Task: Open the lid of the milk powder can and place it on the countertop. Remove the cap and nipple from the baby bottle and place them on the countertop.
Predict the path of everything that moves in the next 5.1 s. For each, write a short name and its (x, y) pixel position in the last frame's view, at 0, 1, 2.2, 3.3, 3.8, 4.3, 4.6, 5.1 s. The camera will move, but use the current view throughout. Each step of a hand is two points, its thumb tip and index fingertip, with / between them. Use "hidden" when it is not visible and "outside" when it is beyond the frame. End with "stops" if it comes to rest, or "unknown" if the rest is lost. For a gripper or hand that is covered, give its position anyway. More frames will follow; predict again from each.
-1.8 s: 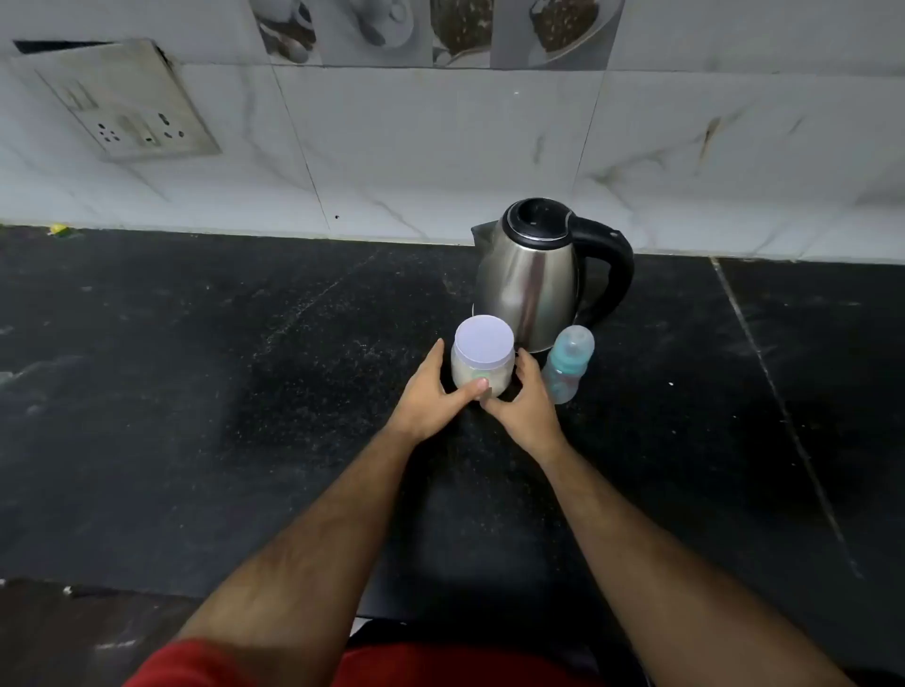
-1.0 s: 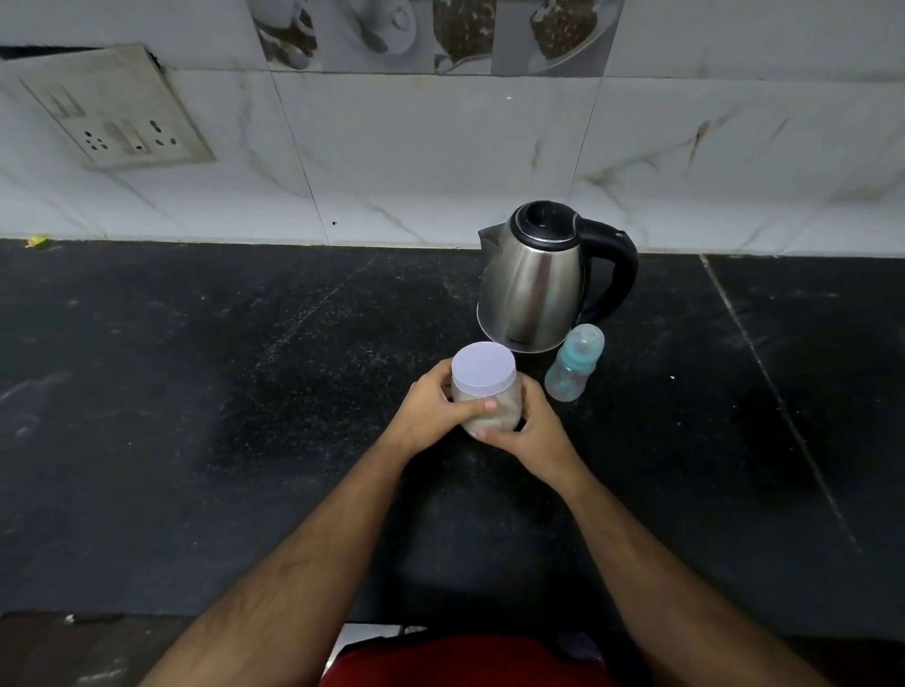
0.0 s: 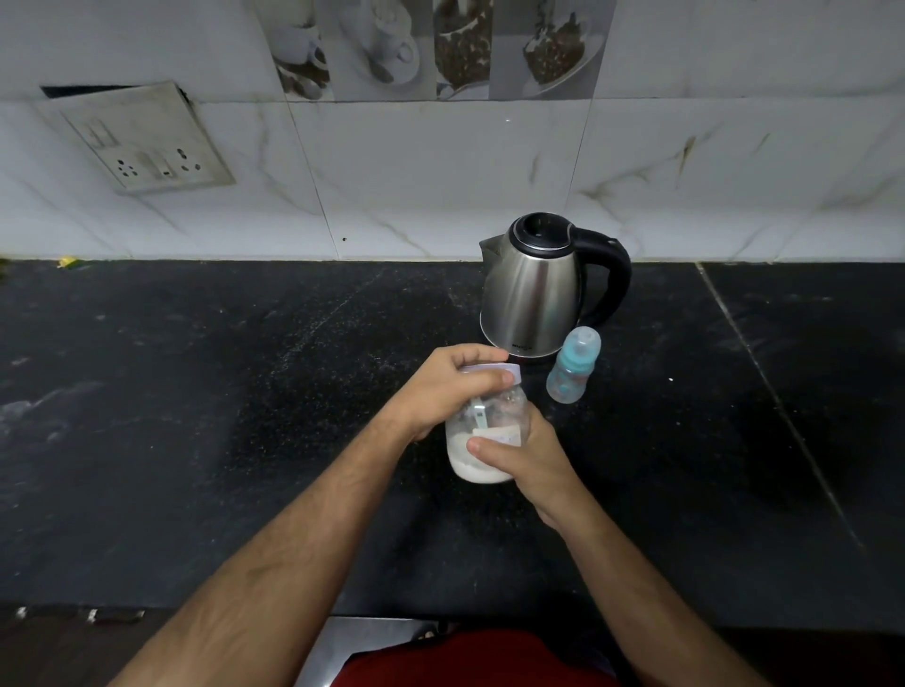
clear milk powder jar: (486, 432) (489, 412) (489, 421) (477, 417) (472, 415) (483, 415) (469, 409) (432, 390)
lavender jar lid: (489, 373) (481, 362) (483, 374) (403, 389) (375, 399) stops
mint green scoop spoon: (479, 416) (487, 402) (490, 424) (476, 410) (471, 407) (482, 408) (467, 403) (430, 383)
left hand: (509, 383)/(509, 362) (468, 368)/(449, 345) (489, 402)/(452, 346) (383, 354)/(410, 374) (379, 403)/(360, 392) (378, 396)/(342, 378) (419, 405)/(412, 390) (400, 403)/(406, 383)
right hand: (469, 448)/(481, 400) (470, 429)/(497, 385) (468, 444)/(505, 387) (462, 455)/(495, 395) (456, 453)/(490, 392) (467, 455)/(499, 397) (454, 449)/(483, 394) (422, 429)/(448, 380)

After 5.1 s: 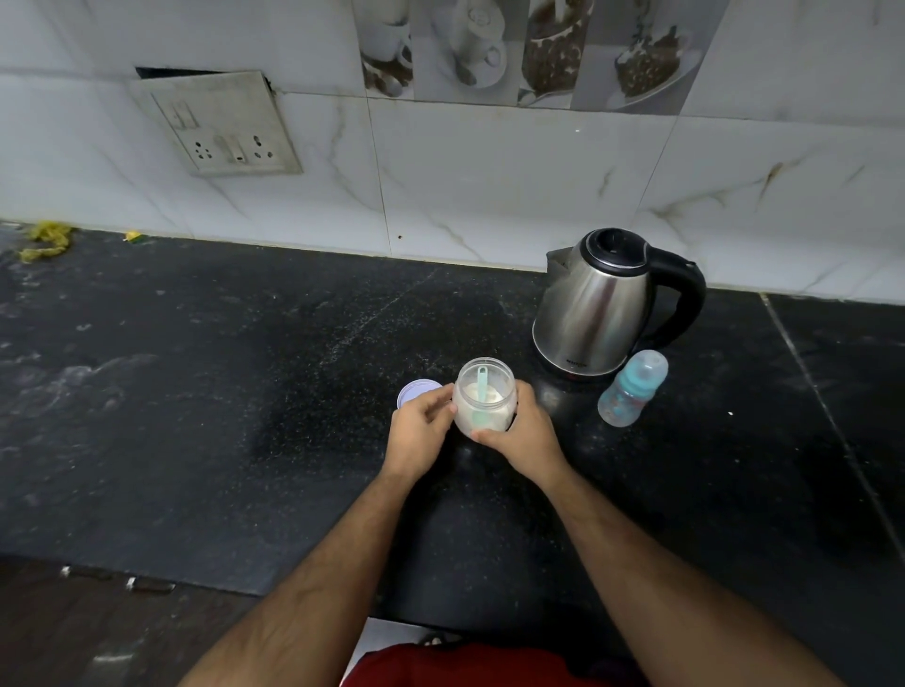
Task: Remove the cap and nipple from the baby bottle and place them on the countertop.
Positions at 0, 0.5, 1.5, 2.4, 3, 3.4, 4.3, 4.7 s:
clear baby bottle body: (622, 404) (622, 404) (620, 464) (639, 484) (694, 495) (700, 496) (669, 479) (655, 464)
clear dome bottle cap: (648, 368) (648, 368) (632, 408) (654, 418) (645, 409) (642, 421) (655, 422) (661, 423)
bottle nipple with teal ring: (639, 381) (639, 381) (629, 430) (646, 443) (709, 451) (711, 451) (674, 410) (656, 400)
left hand: (452, 409)/(458, 388) (527, 466)/(531, 456) (638, 435)/(616, 385) (659, 438)/(646, 401) (651, 427)/(635, 387) (646, 440)/(632, 395) (721, 419)/(708, 384) (690, 407)/(671, 380)
right hand: (472, 438)/(501, 390) (573, 432)/(591, 413) (608, 459)/(610, 425) (619, 474)/(629, 441) (676, 484)/(700, 455) (678, 485)/(702, 453) (665, 464)/(627, 462) (632, 463)/(633, 452)

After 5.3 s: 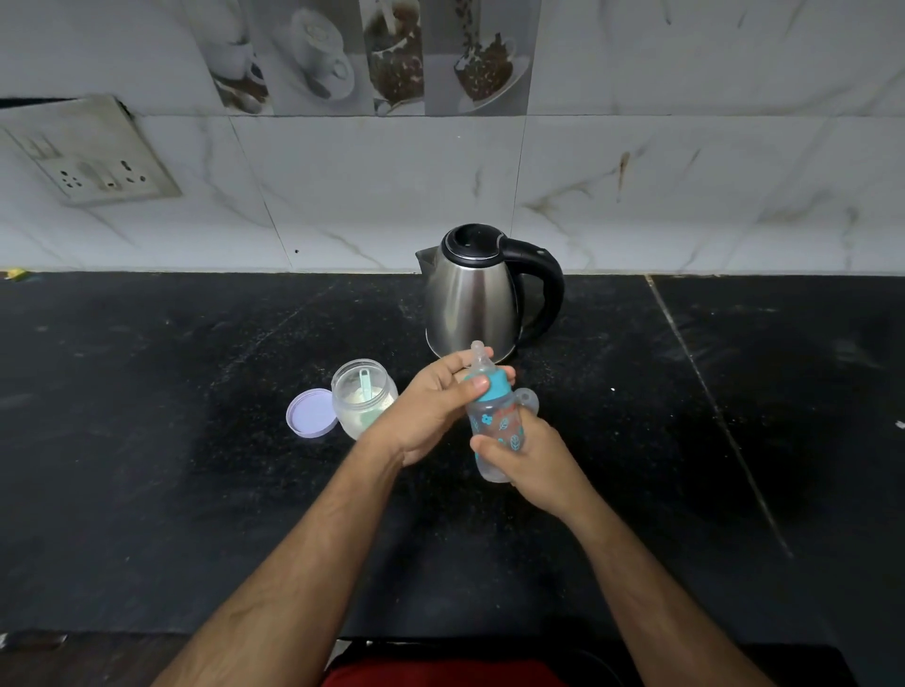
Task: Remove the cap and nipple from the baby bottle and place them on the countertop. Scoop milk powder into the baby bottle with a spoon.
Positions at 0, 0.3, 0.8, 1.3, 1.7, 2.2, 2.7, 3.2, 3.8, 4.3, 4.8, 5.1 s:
clear baby bottle body: (496, 436) (494, 432) (493, 443) (496, 439) (496, 447) (534, 439) (543, 441) (542, 441) (480, 447) (441, 440) stops
bottle nipple with teal ring: (486, 380) (476, 379) (477, 390) (478, 394) (478, 400) (472, 396) (477, 403) stops
left hand: (498, 381)/(499, 359) (511, 384)/(501, 358) (496, 403)/(491, 372) (472, 409)/(479, 379) (495, 417)/(488, 400) (489, 413)/(474, 388) (487, 423)/(475, 390) (478, 419)/(461, 381) (455, 467)/(464, 443) (418, 459)/(425, 439) (384, 474)/(380, 458) (374, 428)/(320, 400)
right hand: (473, 438)/(481, 421) (467, 440)/(492, 426) (465, 452)/(483, 434) (471, 454)/(488, 427) (470, 466)/(488, 432) (508, 460)/(532, 428) (517, 463)/(541, 427) (516, 463)/(538, 424) (464, 474)/(478, 431) (429, 466)/(441, 422) (470, 468)/(476, 427) (453, 415)/(448, 404)

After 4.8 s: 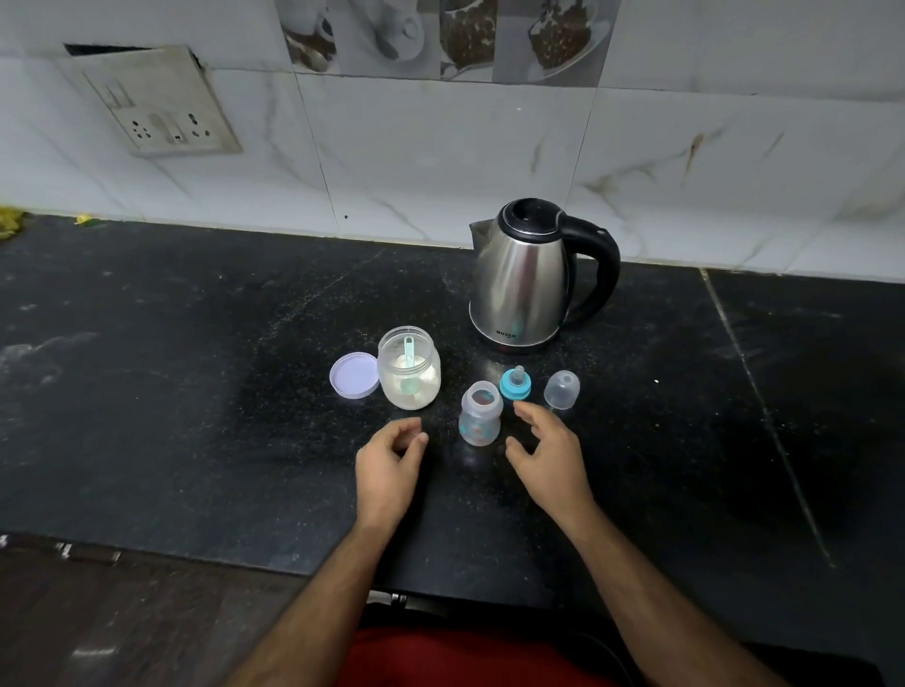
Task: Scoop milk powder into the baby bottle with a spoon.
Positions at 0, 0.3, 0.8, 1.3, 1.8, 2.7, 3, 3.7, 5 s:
clear milk powder jar: (409, 368) (409, 368) (416, 366) (425, 376) (420, 377) (407, 384) (417, 380) (431, 375) (418, 373)
mint green scoop spoon: (409, 361) (409, 361) (418, 354) (419, 364) (420, 375) (416, 380) (415, 382) (435, 366) (509, 393)
left hand: (422, 439)/(420, 424) (417, 395)/(366, 362) (437, 386)/(409, 336) (436, 397)/(414, 338) (424, 406)/(406, 346) (423, 403)/(402, 353) (421, 405)/(400, 349) (427, 404)/(403, 343) (488, 442)/(464, 383)
right hand: (508, 443)/(516, 404) (499, 388)/(495, 377) (425, 344)/(414, 343) (428, 347)/(432, 353) (428, 355)/(430, 357) (406, 367)/(409, 362) (422, 361)/(416, 369) (459, 356)/(452, 364) (535, 399)/(532, 400)

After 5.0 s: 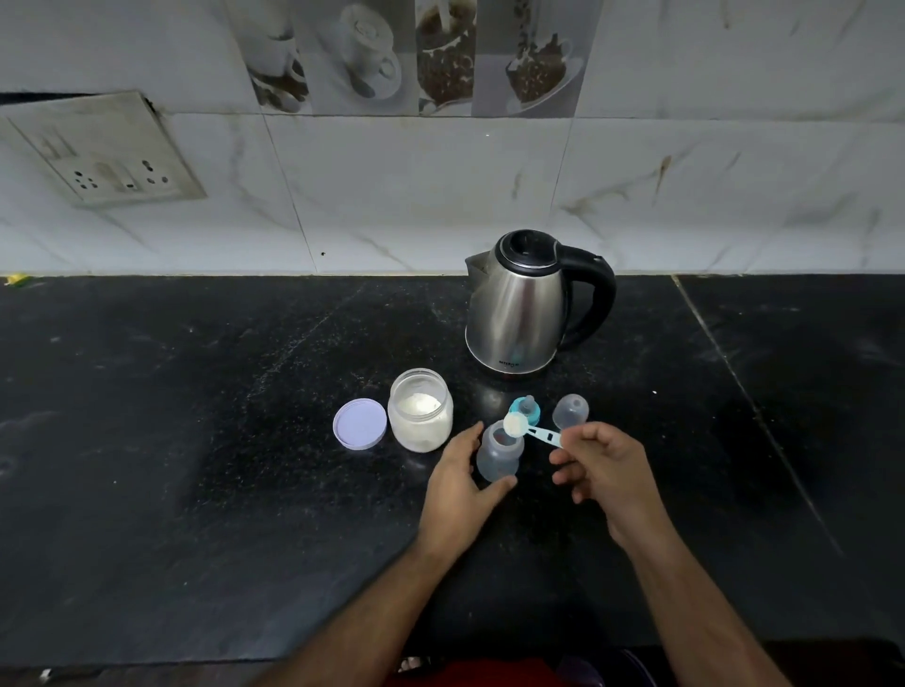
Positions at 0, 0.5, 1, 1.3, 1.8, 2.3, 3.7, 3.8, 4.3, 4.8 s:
mint green scoop spoon: (530, 429) (519, 436) (520, 441) (519, 438) (489, 388) (411, 407) (408, 418) stops
left hand: (515, 482)/(480, 423) (510, 472)/(494, 427) (511, 471)/(493, 427) (511, 473)/(489, 420) (429, 450)/(422, 429) (412, 437)/(385, 404) (384, 437)/(373, 409) (380, 437)/(369, 408) (394, 457)/(389, 437) (520, 478)/(476, 417)
right hand: (562, 436)/(559, 438) (547, 452)/(542, 441) (546, 470)/(540, 454) (547, 463)/(540, 449) (524, 394)/(517, 391) (426, 383)/(418, 394) (441, 408)/(428, 409) (438, 410)/(425, 410) (478, 378)/(463, 372) (561, 415)/(555, 407)

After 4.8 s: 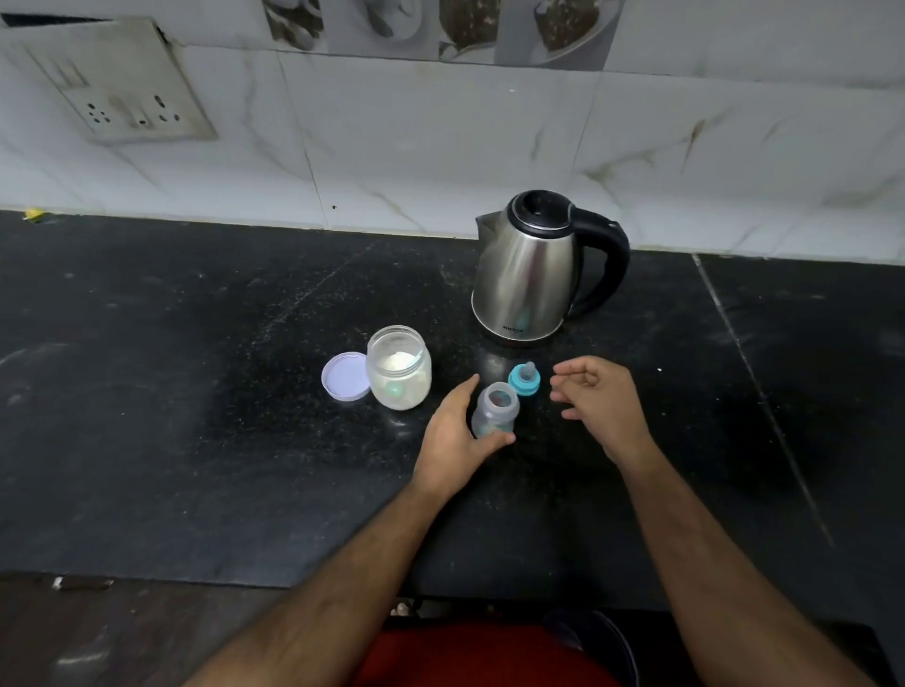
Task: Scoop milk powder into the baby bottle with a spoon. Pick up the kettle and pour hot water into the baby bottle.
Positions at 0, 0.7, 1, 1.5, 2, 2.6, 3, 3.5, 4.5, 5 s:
clear baby bottle body: (495, 412) (503, 397) (503, 398) (502, 399) (503, 397) (504, 396) (504, 397) (491, 395) (482, 394) (484, 392)
steel kettle with black handle: (529, 268) (529, 268) (531, 268) (528, 266) (558, 223) (659, 247) (653, 378) (621, 395) (633, 375) (645, 358)
left hand: (512, 440)/(474, 378) (526, 415)/(509, 379) (525, 420)/(510, 381) (525, 419)/(510, 383) (523, 421)/(513, 383) (522, 424)/(515, 384) (520, 424)/(515, 382) (507, 419)/(492, 380) (494, 420)/(487, 378) (497, 417)/(488, 376)
right hand: (559, 381)/(554, 372) (600, 285)/(635, 247) (593, 272)/(595, 254) (590, 268)/(592, 265) (628, 216)/(631, 214) (770, 218)/(800, 230) (743, 340)/(755, 342) (685, 357)/(698, 364) (653, 298)/(675, 302) (650, 272)/(683, 274)

